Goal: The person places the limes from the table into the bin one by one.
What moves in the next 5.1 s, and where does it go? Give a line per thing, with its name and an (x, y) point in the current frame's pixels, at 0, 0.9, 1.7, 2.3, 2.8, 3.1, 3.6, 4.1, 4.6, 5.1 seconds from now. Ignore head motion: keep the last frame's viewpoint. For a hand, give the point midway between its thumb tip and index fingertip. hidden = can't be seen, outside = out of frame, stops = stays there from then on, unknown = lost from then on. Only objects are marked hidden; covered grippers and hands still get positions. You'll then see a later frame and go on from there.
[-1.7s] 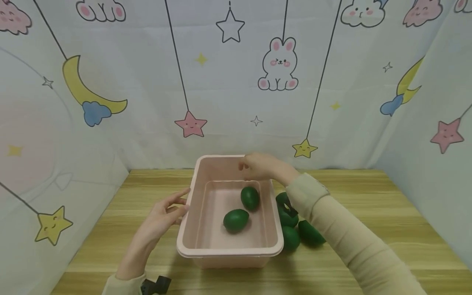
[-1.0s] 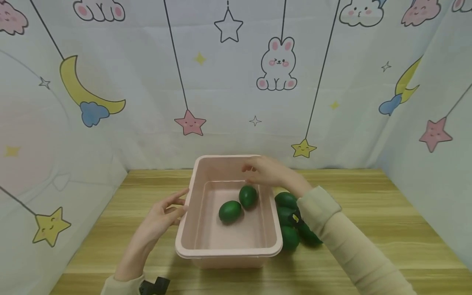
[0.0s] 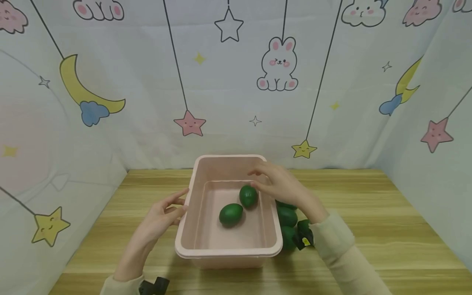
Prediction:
right hand: (244, 179) (256, 187) (274, 199) (286, 206) (291, 211) (293, 212) (297, 215) (298, 219) (298, 222) (298, 225)

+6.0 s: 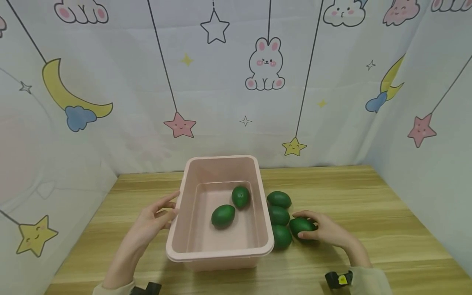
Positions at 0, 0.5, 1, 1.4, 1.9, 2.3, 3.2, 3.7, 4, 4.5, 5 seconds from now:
green lime: (303, 229) (303, 228) (304, 228) (305, 228) (305, 225) (304, 223) (303, 213) (302, 205) (298, 199) (289, 190) (281, 186)
right hand: (290, 223) (291, 222) (291, 222) (292, 221) (291, 219) (291, 218) (290, 210) (287, 204) (284, 198) (274, 191) (267, 187)

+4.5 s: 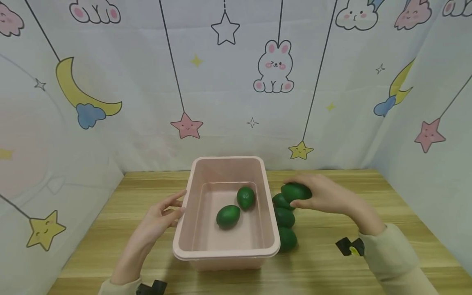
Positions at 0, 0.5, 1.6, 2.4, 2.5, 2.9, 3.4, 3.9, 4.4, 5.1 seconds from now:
green lime: (296, 193) (288, 188) (266, 174) (246, 169) (243, 168) (234, 169) (230, 173) (227, 178) (226, 181) (214, 198)
right hand: (281, 193) (274, 189) (253, 177) (236, 172) (232, 171) (224, 172) (221, 177) (220, 181) (219, 184) (222, 179)

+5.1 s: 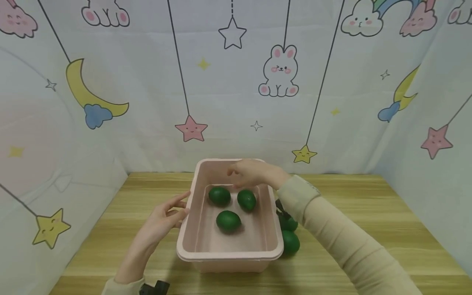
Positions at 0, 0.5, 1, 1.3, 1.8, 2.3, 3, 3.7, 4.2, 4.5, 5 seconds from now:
right hand: (226, 181) (231, 178) (235, 177) (238, 176) (243, 176) (251, 179) (263, 183) (272, 187) (276, 190) (277, 192) (278, 195)

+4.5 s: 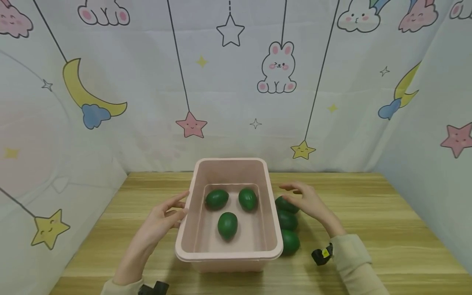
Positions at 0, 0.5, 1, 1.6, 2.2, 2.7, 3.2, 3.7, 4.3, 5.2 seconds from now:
green lime: (287, 205) (287, 205) (286, 204) (286, 203) (286, 203) (286, 202) (287, 199) (288, 196) (289, 191) (289, 184)
right hand: (276, 190) (277, 193) (276, 197) (276, 198) (275, 198) (276, 196) (278, 193) (278, 191) (279, 187) (278, 181)

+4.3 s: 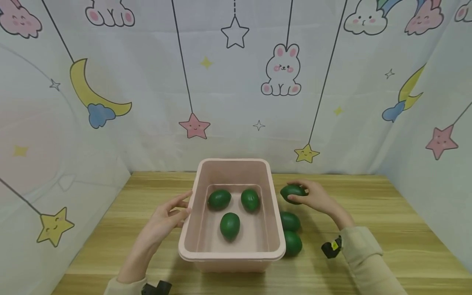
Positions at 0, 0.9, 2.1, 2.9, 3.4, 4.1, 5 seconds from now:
green lime: (293, 193) (292, 186) (284, 179) (272, 179) (263, 185) (252, 196) (248, 206)
right hand: (282, 189) (282, 182) (273, 177) (262, 178) (252, 185) (242, 195) (240, 206)

